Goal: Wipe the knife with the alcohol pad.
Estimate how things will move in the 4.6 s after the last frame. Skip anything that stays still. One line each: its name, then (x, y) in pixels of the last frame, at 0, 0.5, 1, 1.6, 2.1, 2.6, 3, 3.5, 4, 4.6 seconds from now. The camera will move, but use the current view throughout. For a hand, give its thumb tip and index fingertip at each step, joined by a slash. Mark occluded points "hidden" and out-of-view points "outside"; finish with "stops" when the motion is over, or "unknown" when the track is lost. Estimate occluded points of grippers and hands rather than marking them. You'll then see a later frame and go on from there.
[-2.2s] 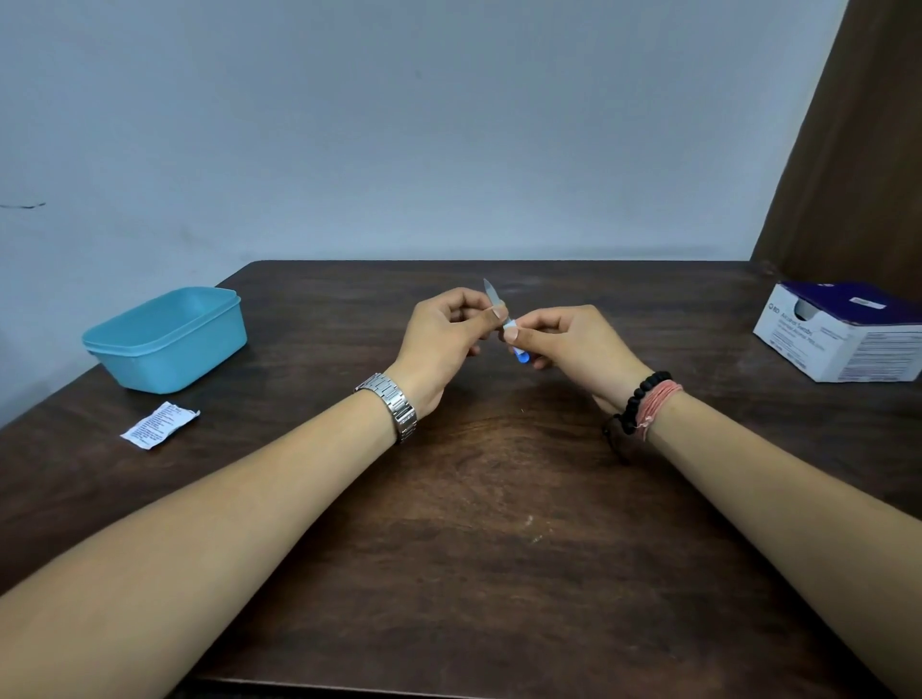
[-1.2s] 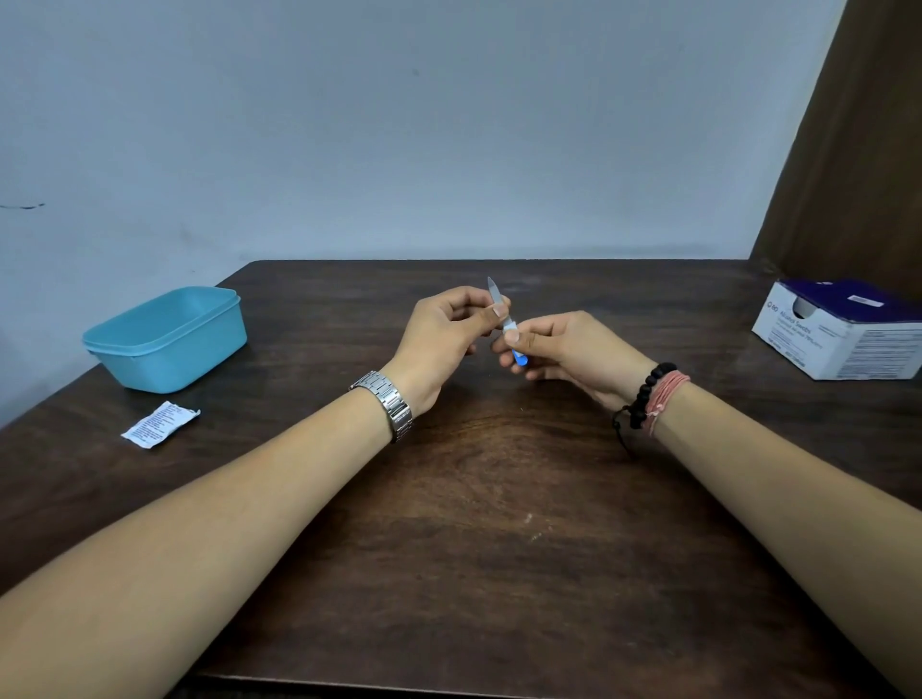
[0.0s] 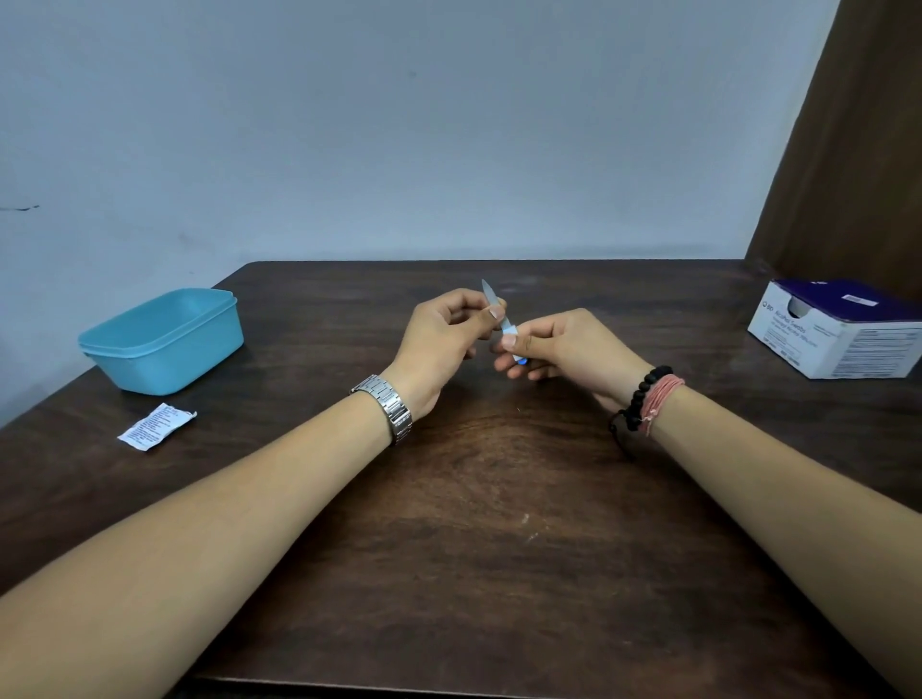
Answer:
small knife with blue handle: (503, 321) (500, 318) (494, 314) (490, 311) (494, 314) (487, 306) (491, 310) (485, 305) (493, 303) (493, 312)
white alcohol pad: (510, 334) (508, 345) (510, 341) (506, 344) (511, 344) (506, 340) (507, 337) (507, 341) (511, 333) (522, 314)
left hand: (499, 307)/(500, 308) (496, 305)/(494, 308) (489, 300)/(487, 305) (485, 298)/(485, 301) (492, 300)/(490, 307) (483, 294)/(482, 299) (487, 296)/(485, 301) (480, 291)/(480, 295) (497, 303)/(496, 310) (479, 327)/(494, 308)
right hand: (502, 338)/(494, 345) (500, 343)/(491, 347) (504, 336)/(501, 337) (505, 338)/(500, 342) (509, 335)/(504, 342) (501, 331)/(498, 340) (504, 327)/(499, 336) (504, 331)/(498, 336) (506, 321)/(503, 326) (525, 315)/(528, 315)

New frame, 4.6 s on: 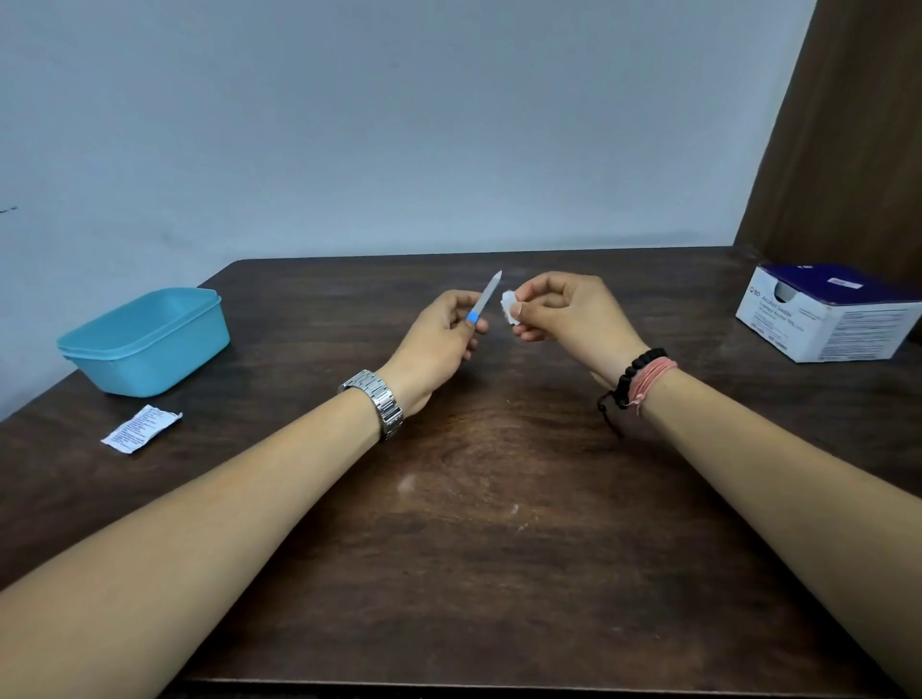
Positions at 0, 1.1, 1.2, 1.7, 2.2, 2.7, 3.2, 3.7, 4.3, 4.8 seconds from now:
small knife with blue handle: (481, 304) (507, 328) (506, 328) (507, 329) (507, 330) (505, 329) (501, 321) stops
white alcohol pad: (510, 306) (507, 321) (497, 334) (505, 325) (507, 325) (526, 301) (514, 310) stops
left hand: (468, 320)/(482, 300) (493, 343)/(495, 312) (493, 342)/(494, 312) (493, 344)/(495, 315) (495, 345)/(495, 316) (490, 345)/(492, 315) (491, 336)/(492, 313) (490, 331)/(498, 322) (496, 331)/(492, 316) (497, 332)/(491, 316)
right hand: (512, 307)/(515, 306) (515, 320)/(523, 322) (505, 333)/(511, 334) (513, 324)/(521, 325) (512, 323)/(523, 325) (525, 294)/(541, 301) (518, 307)/(523, 307) (516, 304)/(522, 309) (524, 298)/(529, 297) (526, 296)/(523, 296)

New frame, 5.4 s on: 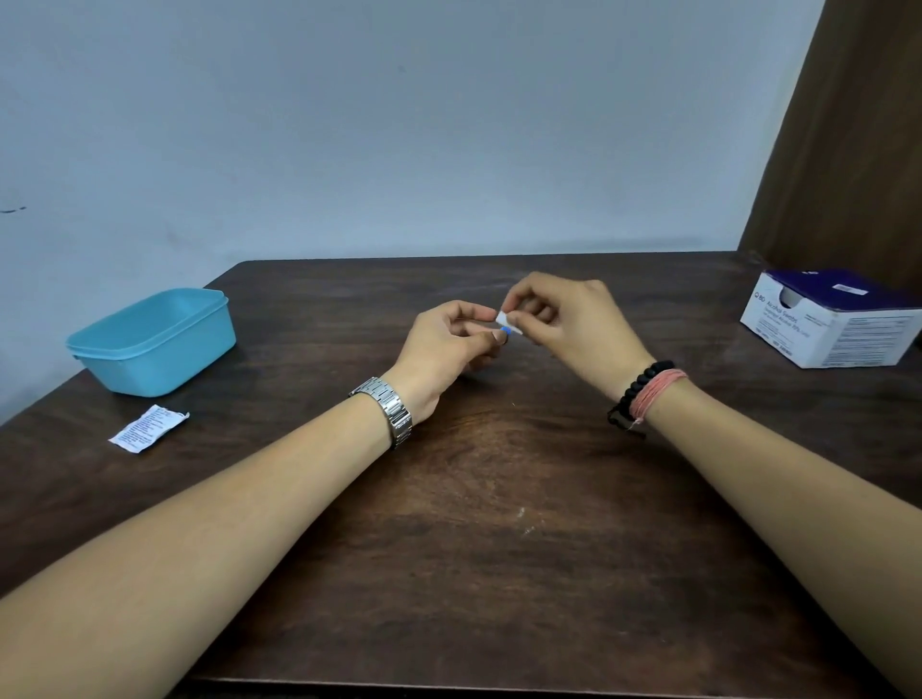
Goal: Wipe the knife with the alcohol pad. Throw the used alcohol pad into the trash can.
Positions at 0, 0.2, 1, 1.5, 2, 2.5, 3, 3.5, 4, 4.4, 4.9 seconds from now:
small knife with blue handle: (513, 323) (517, 325) (513, 319) (515, 321) (505, 313) (477, 290) (442, 268) (140, 292) hidden hidden hidden
white alcohol pad: (506, 321) (523, 318) (548, 292) (549, 291) (551, 284) (496, 325) (513, 305) (482, 339) (476, 360) (475, 369) (461, 334)
white printed pad wrapper: (148, 428) (148, 428) (148, 428) (148, 428) (148, 428) (148, 428) (148, 428) (148, 428) (148, 428) (160, 429) (382, 336)
left hand: (503, 336)/(495, 320) (505, 338)/(498, 321) (498, 331)/(496, 317) (501, 332)/(497, 316) (494, 333)/(497, 306) (487, 315)/(485, 304) (446, 292)/(441, 282) (122, 317)/(133, 306) (155, 314)/(144, 315) (167, 424)/(145, 419) (374, 334)/(367, 327)
right hand: (513, 315)/(509, 312) (525, 311)/(525, 311) (553, 284)/(551, 284) (551, 282)/(551, 280) (558, 277)/(555, 271) (500, 325)/(504, 325) (513, 312)/(493, 299) (478, 337)/(479, 342) (463, 355)/(484, 359) (458, 353)/(471, 357) (470, 330)/(469, 325)

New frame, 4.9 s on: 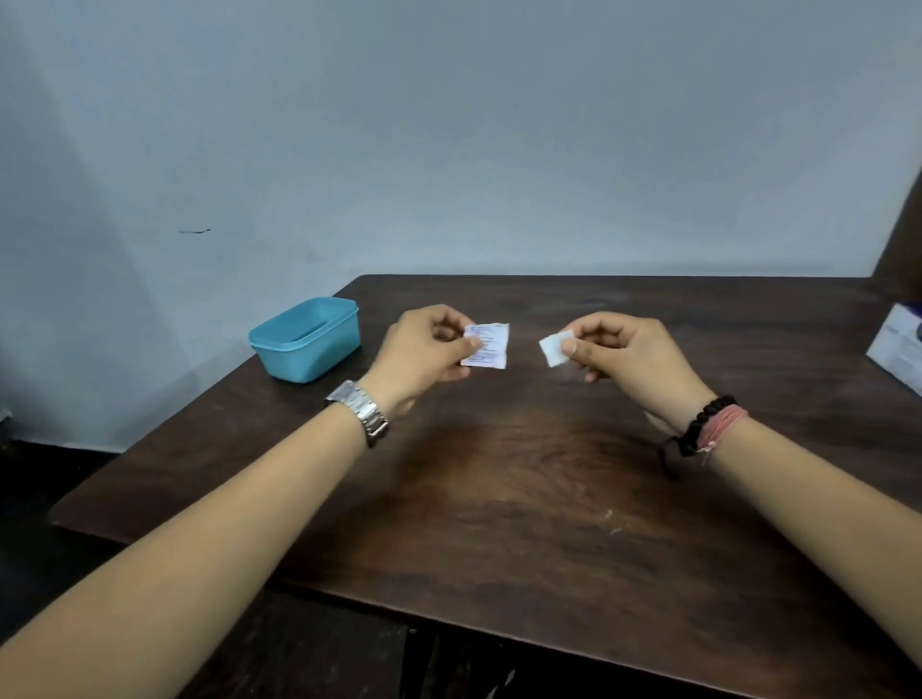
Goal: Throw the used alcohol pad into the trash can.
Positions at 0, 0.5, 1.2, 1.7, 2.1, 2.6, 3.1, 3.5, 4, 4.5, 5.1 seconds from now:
white alcohol pad: (556, 349) (597, 329) (583, 336) (583, 336) (577, 333) hidden hidden hidden hidden hidden hidden
white printed pad wrapper: (486, 346) (594, 333) (584, 336) (584, 336) (574, 333) (575, 325) (586, 322) (582, 318) (582, 329) (577, 334) (568, 331)
left hand: (478, 344)/(473, 338) (578, 323)/(583, 325) (573, 332)/(574, 324) (574, 334)/(575, 324) (560, 338)/(560, 330) (561, 337)/(566, 328) (575, 335)/(573, 326) (578, 333)/(575, 322) (563, 318)/(566, 318) (577, 333)/(565, 300) (566, 332)/(561, 322)
right hand: (564, 345)/(564, 341) (596, 327)/(614, 320) (591, 337)/(595, 323) (592, 336)/(596, 322) (586, 354)/(576, 319) (579, 338)/(585, 332) (589, 322)/(592, 320) (586, 326)/(601, 300) (583, 338)/(580, 311) (582, 333)/(585, 324) (587, 349)/(573, 322)

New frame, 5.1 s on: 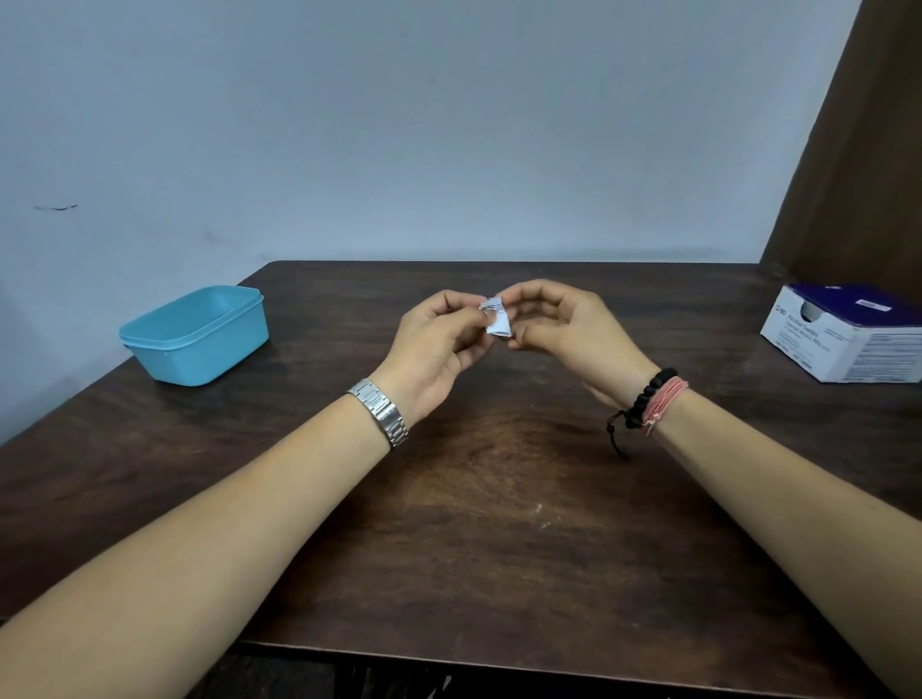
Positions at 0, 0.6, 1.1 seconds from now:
white printed pad wrapper: (496, 319) (605, 326) outside
left hand: (494, 320)/(488, 309) (587, 353)/(595, 325) outside
right hand: (516, 337)/(500, 309) (599, 337)/(611, 327) outside

